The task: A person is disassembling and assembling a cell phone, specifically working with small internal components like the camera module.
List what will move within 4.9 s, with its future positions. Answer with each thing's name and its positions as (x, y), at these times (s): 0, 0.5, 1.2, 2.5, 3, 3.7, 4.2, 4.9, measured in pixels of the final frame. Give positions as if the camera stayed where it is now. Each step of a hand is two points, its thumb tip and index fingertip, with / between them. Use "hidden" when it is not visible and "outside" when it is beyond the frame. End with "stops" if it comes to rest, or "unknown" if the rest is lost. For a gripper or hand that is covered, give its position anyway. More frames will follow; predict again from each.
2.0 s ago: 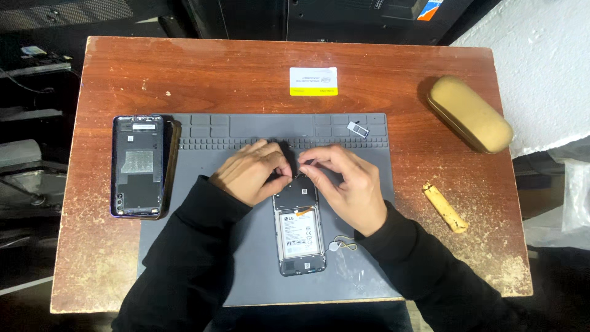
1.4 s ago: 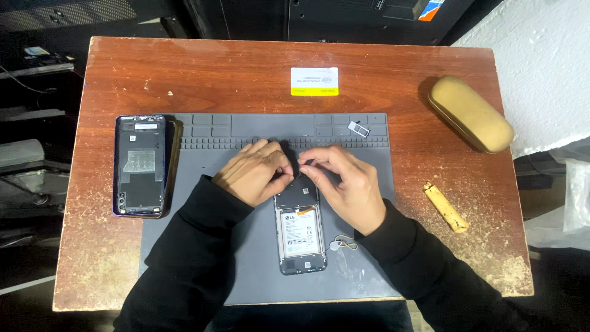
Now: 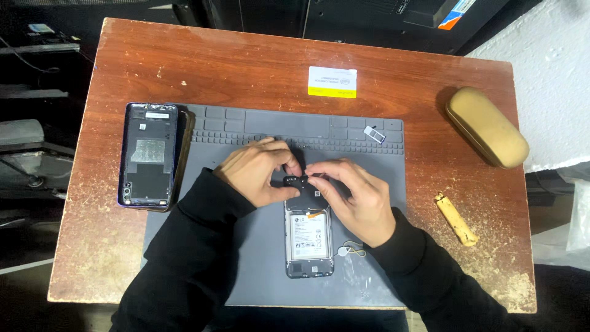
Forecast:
left hand: (296, 192)/(293, 173) (295, 191)/(291, 174) (304, 191)/(299, 181) (307, 190)/(302, 182) (298, 184)/(294, 176) (300, 185)/(292, 183) stops
right hand: (312, 177)/(308, 169) (306, 179)/(294, 173) (306, 184)/(296, 176) (304, 183)/(296, 167) (304, 181)/(292, 172) (307, 181)/(293, 173) (313, 175)/(303, 165) (309, 180)/(300, 171)

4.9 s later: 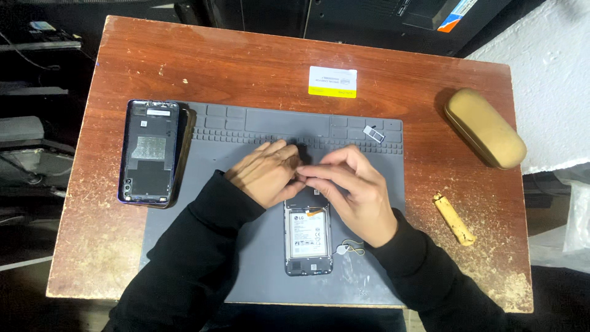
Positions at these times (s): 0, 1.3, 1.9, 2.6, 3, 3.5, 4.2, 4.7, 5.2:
left hand: (303, 182)/(288, 181) (302, 181)/(296, 178) (302, 184)/(294, 182) (301, 179)/(294, 176) (298, 171)/(292, 168) stops
right hand: (310, 178)/(301, 168) (330, 168)/(320, 162) (331, 168)/(321, 163) (327, 171)/(318, 164) (323, 173)/(313, 167) (319, 175)/(309, 170) (306, 181)/(298, 171) (304, 183)/(298, 173) (306, 179)/(301, 173)

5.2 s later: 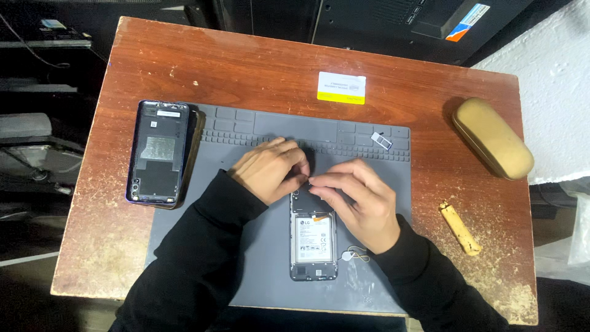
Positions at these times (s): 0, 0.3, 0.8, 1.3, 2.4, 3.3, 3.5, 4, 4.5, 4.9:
left hand: (304, 177)/(300, 175) (307, 185)/(299, 179) (300, 174)/(300, 172) (297, 168)/(299, 168) stops
right hand: (316, 184)/(311, 178) (315, 186)/(306, 176) (312, 186)/(305, 178) (318, 184)/(309, 170) (307, 172)/(301, 162) (304, 176)/(293, 164) (299, 178)/(290, 169) (302, 178)/(296, 168) (302, 178)/(294, 160) (302, 178)/(295, 167)

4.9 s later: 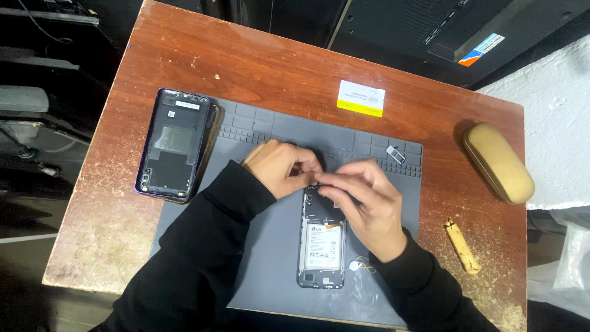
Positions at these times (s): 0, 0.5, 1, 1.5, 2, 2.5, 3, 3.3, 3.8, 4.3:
small black screwdriver: hidden hidden (332, 180) (329, 181) (333, 180) (337, 182) (345, 180) (351, 180) (355, 179) (356, 179)
left hand: (313, 177)/(316, 175) (314, 180)/(315, 176) (313, 182)/(316, 178) (310, 187)/(314, 181) (312, 186)/(315, 181) (314, 187)/(316, 183) (314, 185)/(307, 186) (314, 185)/(309, 183) (315, 184)/(312, 184) (314, 186)/(313, 186)
right hand: (327, 185)/(321, 174) (328, 183)/(324, 170) (330, 185)/(326, 169) (333, 182)/(321, 168) (333, 183)/(327, 166) (339, 184)/(334, 176) (343, 183)/(340, 176) (349, 182)/(344, 175) (351, 181)/(346, 173) (353, 181)/(350, 172)

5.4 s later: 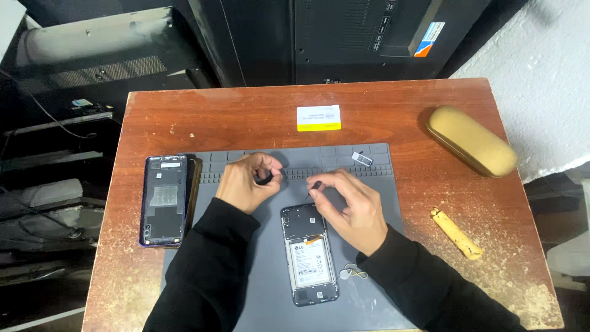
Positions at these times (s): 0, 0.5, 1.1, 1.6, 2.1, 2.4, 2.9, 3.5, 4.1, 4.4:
small black screwdriver: (314, 186) (308, 191) (283, 203) (280, 203) hidden hidden hidden hidden hidden hidden
left hand: (280, 180)/(277, 173) (278, 184)/(277, 176) (280, 210)/(282, 203) stops
right hand: (312, 190)/(307, 183) (306, 195)/(300, 188) (284, 207)/(278, 200) (279, 208)/(274, 198) (267, 211)/(262, 205) (268, 210)/(257, 204) (269, 208)/(257, 200) (269, 214)/(260, 203) (269, 209)/(256, 201) (272, 210)/(262, 205)

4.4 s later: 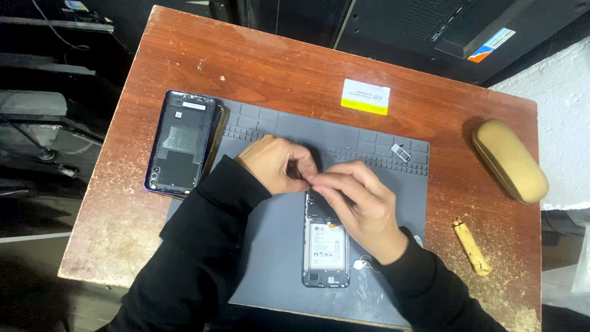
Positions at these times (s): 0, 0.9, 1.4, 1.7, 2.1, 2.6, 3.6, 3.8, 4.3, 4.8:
small black screwdriver: hidden (321, 180) (321, 182) (321, 181) hidden hidden (338, 186) (346, 186) (361, 180) (367, 178)
left hand: (306, 187)/(310, 178) (307, 186)/(308, 177) (309, 188)/(310, 177) (309, 187)/(309, 177) (310, 187)/(310, 177) (309, 191)/(312, 179) (307, 183)/(301, 183) (310, 183)/(304, 186) (314, 189)/(311, 187) (310, 188)/(300, 186)
right hand: (319, 185)/(312, 177) (318, 184)/(313, 168) (322, 183)/(314, 172) (320, 183)/(312, 170) (321, 185)/(317, 169) (318, 187)/(311, 178) (335, 187)/(328, 178) (344, 187)/(336, 178) (361, 181)/(356, 170) (365, 182)/(361, 170)

